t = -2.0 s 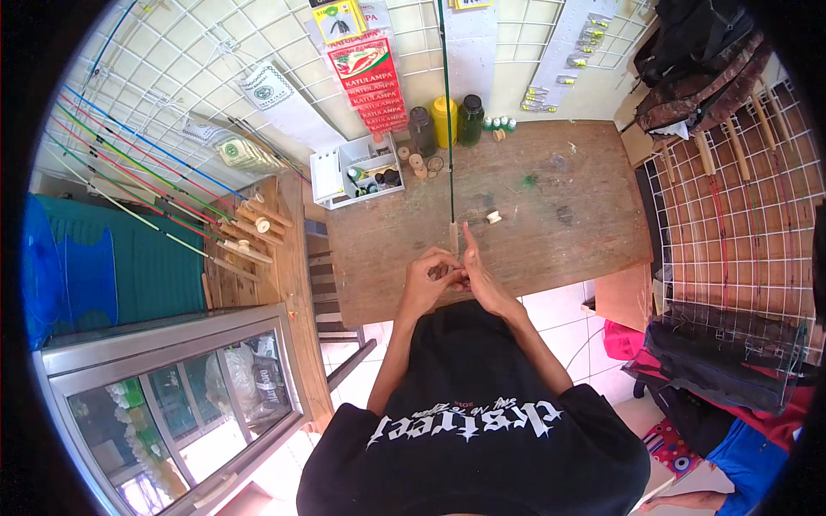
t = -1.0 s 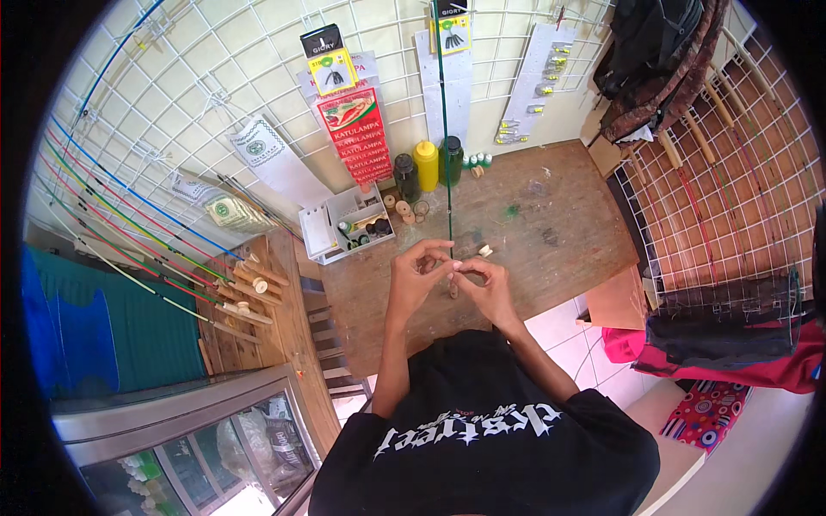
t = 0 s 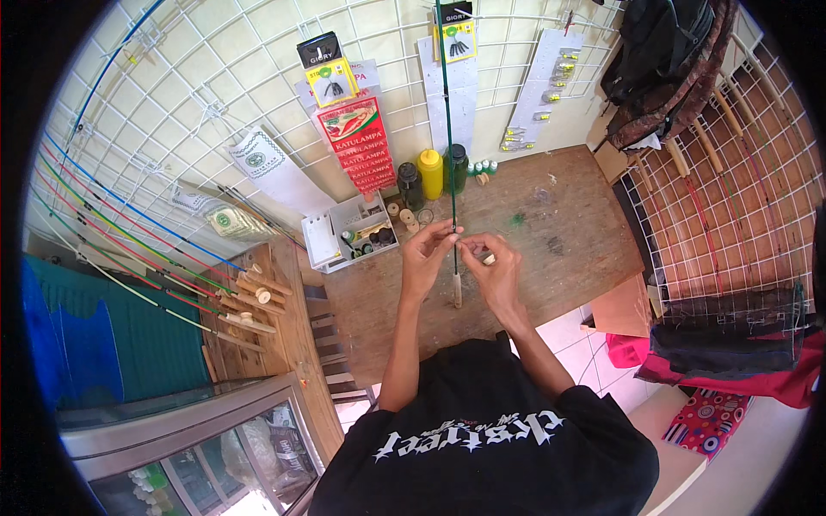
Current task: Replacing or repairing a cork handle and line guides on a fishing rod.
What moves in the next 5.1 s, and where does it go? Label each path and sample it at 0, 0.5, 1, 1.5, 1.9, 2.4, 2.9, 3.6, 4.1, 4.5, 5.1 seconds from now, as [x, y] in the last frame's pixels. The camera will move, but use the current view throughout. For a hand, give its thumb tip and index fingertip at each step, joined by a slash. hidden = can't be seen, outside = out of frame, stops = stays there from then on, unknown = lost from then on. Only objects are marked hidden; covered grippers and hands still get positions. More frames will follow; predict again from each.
green fishing rod with wooden handle: [450, 155] [449, 153] [451, 152] [452, 151] [453, 150] [455, 150] [467, 176] stops
left hand: [455, 237]/[455, 221] [453, 238]/[453, 226] [457, 240]/[455, 229] [459, 242]/[457, 229] [460, 242]/[457, 228] [459, 242]/[458, 228] [444, 235]/[439, 219] [453, 282]/[449, 246] [335, 310]/[349, 304] [249, 330]/[252, 315] [235, 354]/[231, 352]
right hand: [465, 249]/[468, 242] [465, 242]/[467, 240] [471, 239]/[473, 238] [471, 238]/[471, 238] [470, 237]/[469, 237] [472, 239]/[471, 238] [544, 206]/[540, 206] [466, 251]/[465, 241] [470, 279]/[468, 268] [474, 314]/[478, 322] [636, 240]/[624, 239]

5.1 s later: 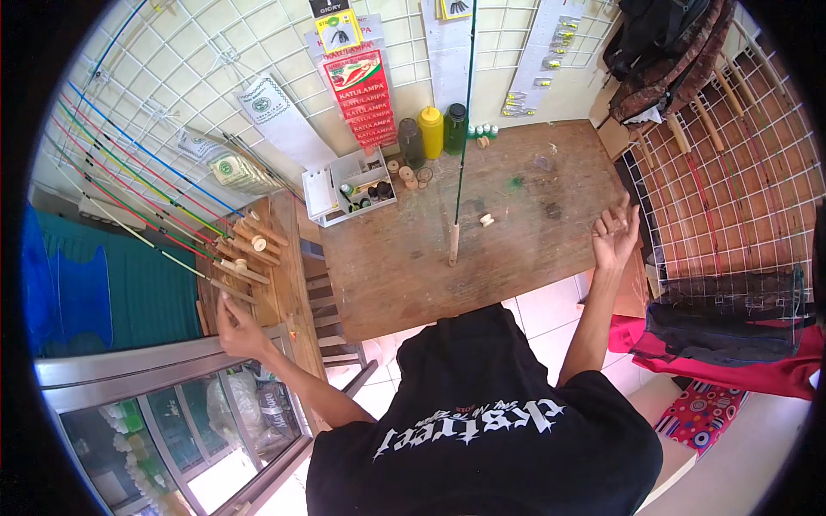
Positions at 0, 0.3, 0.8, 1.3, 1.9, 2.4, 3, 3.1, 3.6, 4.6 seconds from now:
small wooden spool of fishing line: [487, 219] [487, 219] [487, 219] [487, 219] [484, 224] [508, 231] [507, 228] [510, 230] [485, 233] [498, 226]
left hand: [226, 297]/[223, 296] [409, 262]/[415, 266] [322, 276]/[328, 277] [276, 466]/[270, 460] [457, 270]/[450, 282] [505, 250]/[492, 228] [504, 247]/[493, 224] [507, 248]/[498, 226] [483, 251]/[472, 231] [493, 247]/[483, 223]
right hand: [634, 204]/[621, 202] [483, 268]/[480, 269] [571, 215]/[570, 223] [585, 185]/[585, 182] [479, 230]/[475, 221] [505, 242]/[506, 237] [512, 262]/[503, 263] [505, 257]/[496, 253] [535, 227]/[534, 238] [511, 236]/[497, 224]

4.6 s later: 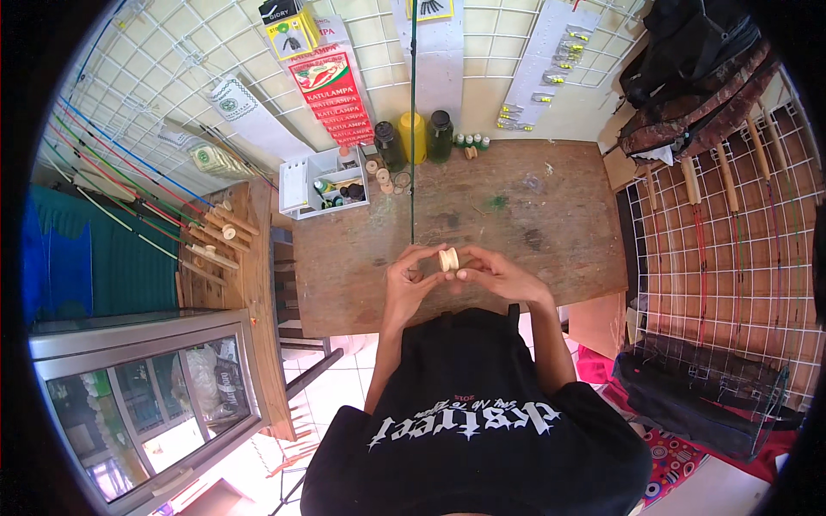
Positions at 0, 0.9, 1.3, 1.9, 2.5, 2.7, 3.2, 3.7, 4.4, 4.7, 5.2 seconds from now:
small wooden spool of fishing line: [448, 259] [309, 261] [407, 265] [439, 265] [404, 260] [393, 260] [428, 260] [534, 219] [521, 223] [529, 209] [546, 232]
left hand: [448, 274]/[441, 248] [326, 275]/[309, 255] [407, 282]/[397, 252] [436, 285]/[433, 255] [408, 278]/[400, 254] [399, 276]/[388, 253] [428, 277]/[421, 250] [416, 277]/[408, 251] [445, 250]/[455, 249] [490, 220]/[513, 223] [435, 259]/[448, 268]
right hand: [464, 269]/[454, 253] [656, 231]/[648, 233] [571, 231]/[580, 217] [463, 277]/[458, 273] [602, 207]/[591, 218] [643, 222]/[636, 224] [540, 224]/[545, 205] [521, 223]/[529, 214] [530, 224]/[526, 220] [536, 217]/[525, 211] [546, 233]/[552, 225]

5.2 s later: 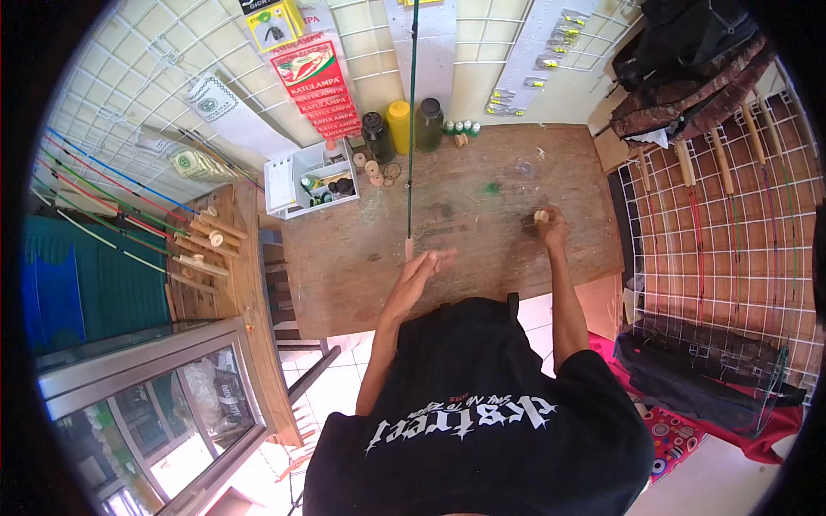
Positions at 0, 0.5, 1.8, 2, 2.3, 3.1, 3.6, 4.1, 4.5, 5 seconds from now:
green fishing rod with wooden handle: [412, 137] [412, 137] [412, 137] [412, 137] [412, 137] [412, 137] [417, 108] stops
left hand: [434, 252]/[447, 260] [437, 271]/[444, 289] [453, 280]/[444, 301] [450, 287]/[438, 306] [448, 284]/[433, 305] [423, 234]/[424, 225] [413, 218]/[414, 215] [413, 207]/[413, 206] stops
right hand: [542, 218]/[547, 209] [538, 218]/[544, 208] [452, 253]/[444, 253] [445, 263]/[438, 262] [445, 269]/[439, 267] [430, 237]/[423, 237] stops

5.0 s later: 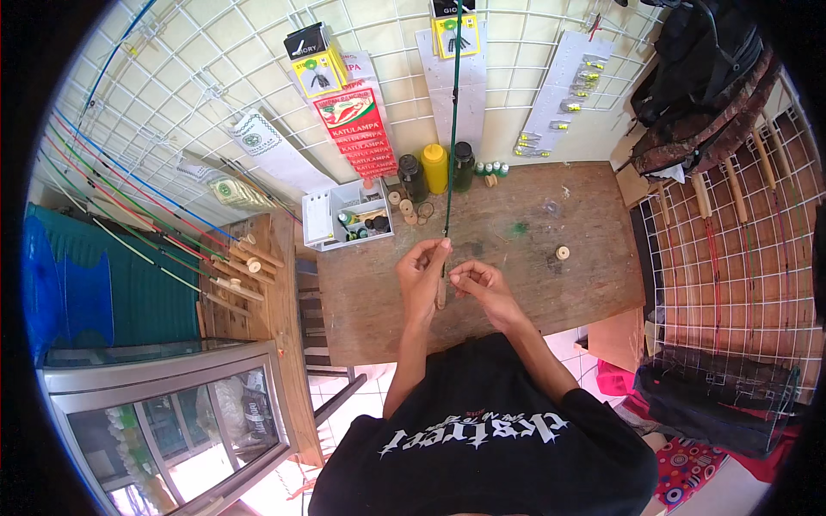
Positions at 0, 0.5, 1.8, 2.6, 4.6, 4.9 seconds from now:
green fishing rod with wooden handle: [452, 156] [450, 152] [452, 137] [453, 124] [468, 96] [486, 110]
left hand: [446, 244]/[446, 243] [442, 239]/[440, 237] [439, 230]/[436, 222] [443, 197]/[441, 196] [464, 120]/[460, 120] [480, 142]/[472, 139]
right hand: [456, 279]/[451, 275] [472, 246]/[473, 234] [461, 231]/[465, 208] [460, 228]/[462, 203] [504, 136]/[507, 95] [522, 181]/[522, 126]

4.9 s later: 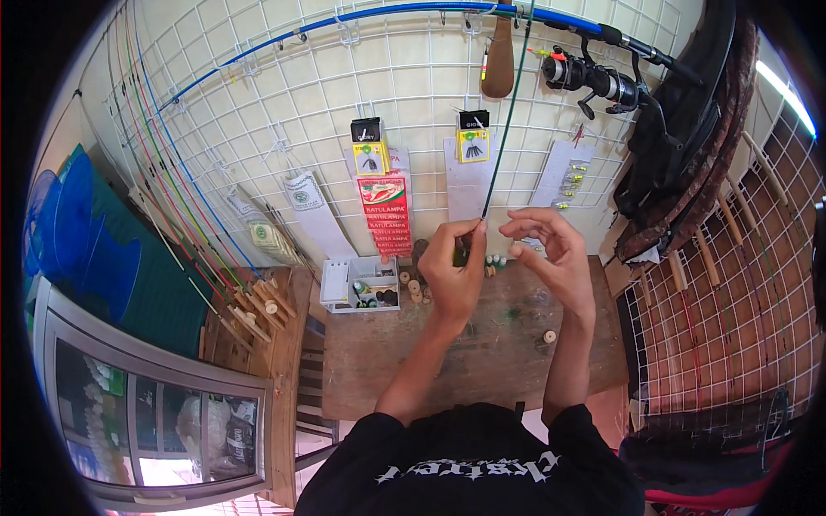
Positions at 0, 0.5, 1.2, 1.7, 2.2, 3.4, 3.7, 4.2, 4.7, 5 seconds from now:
green fishing rod with wooden handle: [487, 204] [501, 218] [513, 231] [506, 230] [471, 219] [457, 201] stops
left hand: [481, 228]/[475, 226] [489, 256]/[482, 250] [497, 278]/[488, 263] [487, 283]/[481, 265] [486, 269]/[486, 259] [451, 235]/[449, 229] [453, 239]/[450, 237] unknown
right hand: [508, 257]/[511, 216] [501, 251]/[506, 236] [515, 267]/[518, 257] [510, 274]/[512, 255] [495, 276]/[517, 268] [474, 251]/[475, 242] [477, 249]/[477, 246] [464, 255]/[463, 251] stops

